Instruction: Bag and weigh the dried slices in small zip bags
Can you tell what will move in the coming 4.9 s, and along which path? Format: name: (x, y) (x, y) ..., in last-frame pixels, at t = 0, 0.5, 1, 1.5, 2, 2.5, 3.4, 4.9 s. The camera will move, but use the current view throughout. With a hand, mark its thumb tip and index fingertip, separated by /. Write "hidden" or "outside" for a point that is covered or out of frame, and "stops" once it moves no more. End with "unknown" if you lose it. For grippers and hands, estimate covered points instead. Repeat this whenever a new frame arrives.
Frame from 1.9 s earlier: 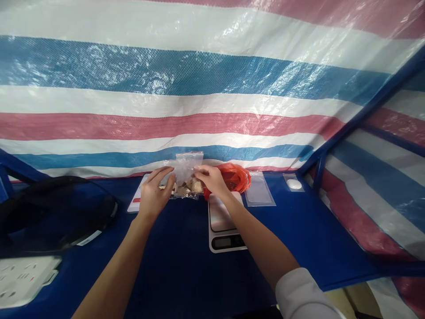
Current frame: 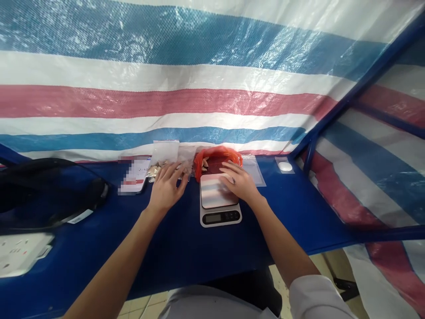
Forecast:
small clear zip bag: (254, 170) (254, 170) (254, 170) (254, 170) (250, 171) (251, 173) (224, 191) (220, 187)
left hand: (186, 175)/(187, 166) (194, 197)/(195, 186) (195, 198)/(196, 187) (195, 198)/(195, 186) (195, 199)/(194, 186) (193, 196)/(194, 188) (217, 176)/(220, 166) (211, 174)/(209, 172)
right hand: (222, 177)/(218, 170) (243, 189)/(240, 181) (244, 189)/(240, 182) (242, 178)/(241, 170) (245, 176)/(242, 173) (256, 175)/(253, 174) (230, 179)/(225, 178) (227, 171)/(224, 168)

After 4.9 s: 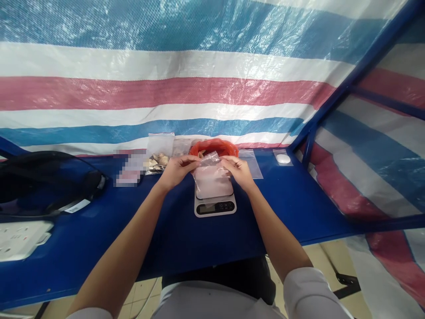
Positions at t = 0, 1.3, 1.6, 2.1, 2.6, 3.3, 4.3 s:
small clear zip bag: (211, 175) (212, 182) (212, 180) (209, 176) (210, 176) (206, 178) (198, 169)
left hand: (203, 164)/(202, 162) (210, 170)/(207, 178) (204, 172)/(201, 179) (222, 183)/(210, 152) (215, 177)/(209, 155) (216, 179)/(212, 157) (206, 167)/(200, 156)
right hand: (220, 161)/(218, 159) (213, 170)/(210, 168) (218, 167)/(217, 166) (217, 166)/(215, 165) (218, 166)/(218, 165) (212, 173)/(210, 174) (213, 155)/(209, 157)

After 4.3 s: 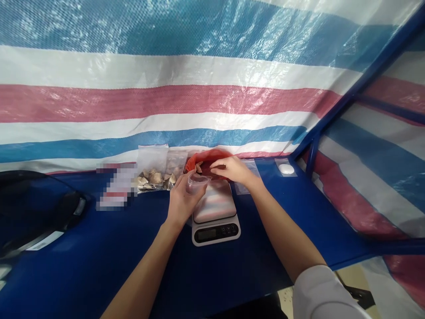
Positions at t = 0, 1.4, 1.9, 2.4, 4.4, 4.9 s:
small clear zip bag: (196, 188) (192, 185) (196, 186) (198, 191) (191, 192) (192, 196)
pale dried slice: hidden hidden (210, 163) (204, 172) hidden hidden
right hand: (212, 170)/(208, 171) (202, 166)/(201, 166) (209, 161)/(210, 160) (204, 174)/(202, 175) (199, 167)/(198, 168) unknown

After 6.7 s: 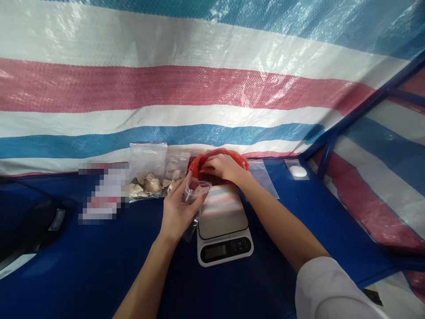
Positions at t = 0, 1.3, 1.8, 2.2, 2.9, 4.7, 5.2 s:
small clear zip bag: (195, 200) (196, 204) (192, 199) (191, 197) (191, 198) (205, 204) (214, 207)
left hand: (206, 190)/(197, 173) (211, 196)/(200, 171) (205, 190)/(193, 173) (202, 189)/(190, 170) (203, 189)/(190, 171) (219, 197)/(204, 167) (219, 193)/(220, 192)

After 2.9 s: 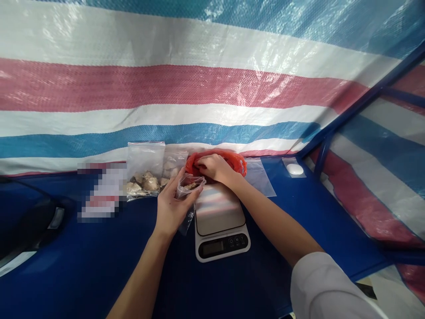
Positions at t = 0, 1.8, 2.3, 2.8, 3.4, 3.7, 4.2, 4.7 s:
small clear zip bag: (189, 196) (203, 201) (211, 205) (222, 205) (225, 200) (221, 198) stops
left hand: (200, 187)/(188, 169) (216, 194)/(201, 165) (215, 190)/(217, 190) (219, 196)/(218, 187) (214, 211)/(215, 196) (192, 221)/(192, 204) (190, 224)/(187, 203) (191, 224)/(189, 204)
right hand: (200, 168)/(195, 169) (206, 188)/(200, 195) (225, 189)/(219, 191) (242, 191)/(238, 188) (253, 199)/(248, 191) (262, 201)/(257, 192) (254, 211)/(249, 194) (254, 211)/(248, 195)

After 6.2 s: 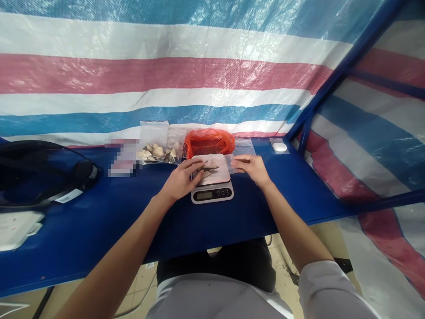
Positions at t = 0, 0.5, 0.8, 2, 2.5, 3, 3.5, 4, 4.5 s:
left hand: (203, 172)/(206, 165) (209, 158)/(211, 153) (219, 148)/(221, 145) (213, 142)/(211, 148) (201, 149)/(201, 154) (199, 151)/(198, 156) (197, 150)/(197, 153) (199, 148)/(198, 151) (199, 145)/(197, 148)
right hand: (231, 162)/(232, 159) (229, 157)/(228, 155) (224, 151)/(222, 149) (220, 145)/(219, 144) (220, 147)/(221, 149) (220, 148)/(220, 151) (220, 147)/(221, 151) (219, 146)/(218, 150) (217, 144)/(217, 147)

